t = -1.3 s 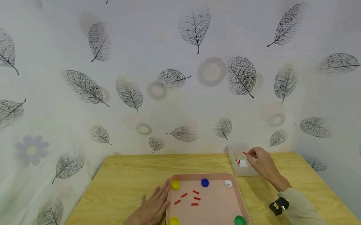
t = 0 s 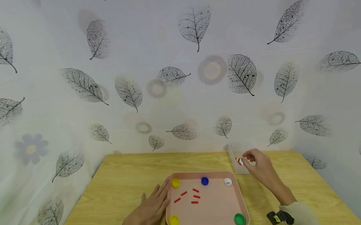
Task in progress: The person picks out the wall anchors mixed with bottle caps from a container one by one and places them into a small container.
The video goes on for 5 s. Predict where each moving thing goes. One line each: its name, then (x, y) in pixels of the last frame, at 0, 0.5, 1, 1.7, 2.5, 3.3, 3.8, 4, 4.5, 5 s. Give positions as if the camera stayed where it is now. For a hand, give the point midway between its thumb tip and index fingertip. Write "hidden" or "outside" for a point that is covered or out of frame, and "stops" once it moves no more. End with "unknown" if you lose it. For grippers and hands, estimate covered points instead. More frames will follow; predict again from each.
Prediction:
red wall anchor: (195, 202) (195, 202) (195, 202) (195, 202) (195, 202) (195, 203) (196, 200) (198, 198) (205, 192) (214, 183)
right hand: (243, 159) (234, 166) (225, 173) (209, 185) (200, 200) (196, 204) (198, 203) (201, 201) (208, 194) (216, 186)

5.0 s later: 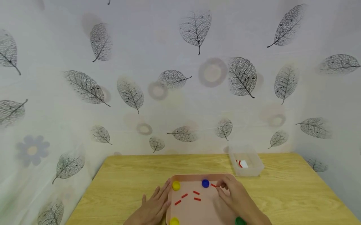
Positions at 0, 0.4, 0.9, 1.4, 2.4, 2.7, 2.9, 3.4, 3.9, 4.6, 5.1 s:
red wall anchor: (214, 186) (221, 177) (231, 166) (242, 159) (248, 159) (247, 161) (247, 161) hidden hidden hidden hidden
right hand: (217, 188) (224, 180) (233, 170) (244, 163) (251, 163) (249, 163) (249, 164) (250, 164) (248, 163) (228, 169) (209, 182)

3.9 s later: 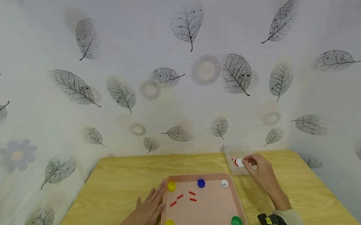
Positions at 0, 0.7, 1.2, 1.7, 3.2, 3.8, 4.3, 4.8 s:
red wall anchor: (193, 200) (193, 200) (193, 200) (193, 200) (193, 200) (193, 196) (196, 188) (208, 178)
right hand: (244, 162) (224, 170) (204, 183) (197, 192) (195, 202) (197, 199) (199, 191) (211, 181)

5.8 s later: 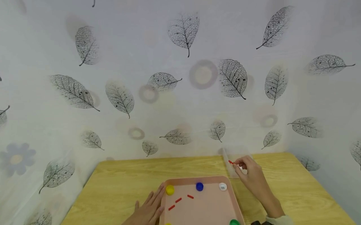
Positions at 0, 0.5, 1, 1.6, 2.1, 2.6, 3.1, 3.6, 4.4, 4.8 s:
red wall anchor: (232, 162) (241, 160) (240, 162) (239, 166) hidden hidden hidden (243, 167) stops
right hand: (235, 166) (244, 164) (244, 165) (243, 166) (243, 166) (238, 164) (227, 168) (213, 176) (194, 194) (193, 197)

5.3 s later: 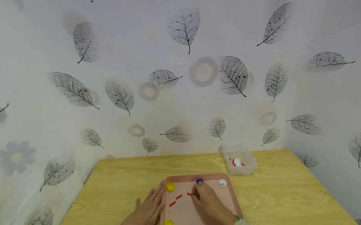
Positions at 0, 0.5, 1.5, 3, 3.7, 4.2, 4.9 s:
red wall anchor: (190, 194) (190, 194) (200, 181) (234, 156) (237, 158) (236, 160) hidden
right hand: (192, 197) (192, 196) (203, 184) (237, 160) (240, 161) stops

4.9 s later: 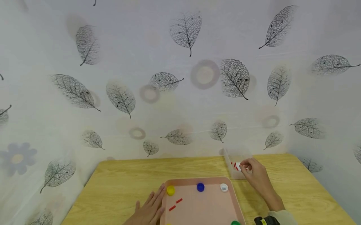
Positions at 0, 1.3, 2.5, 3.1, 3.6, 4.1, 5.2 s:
right hand: (241, 166) (232, 167) (196, 186) (183, 197) (180, 200) (180, 203) (184, 199)

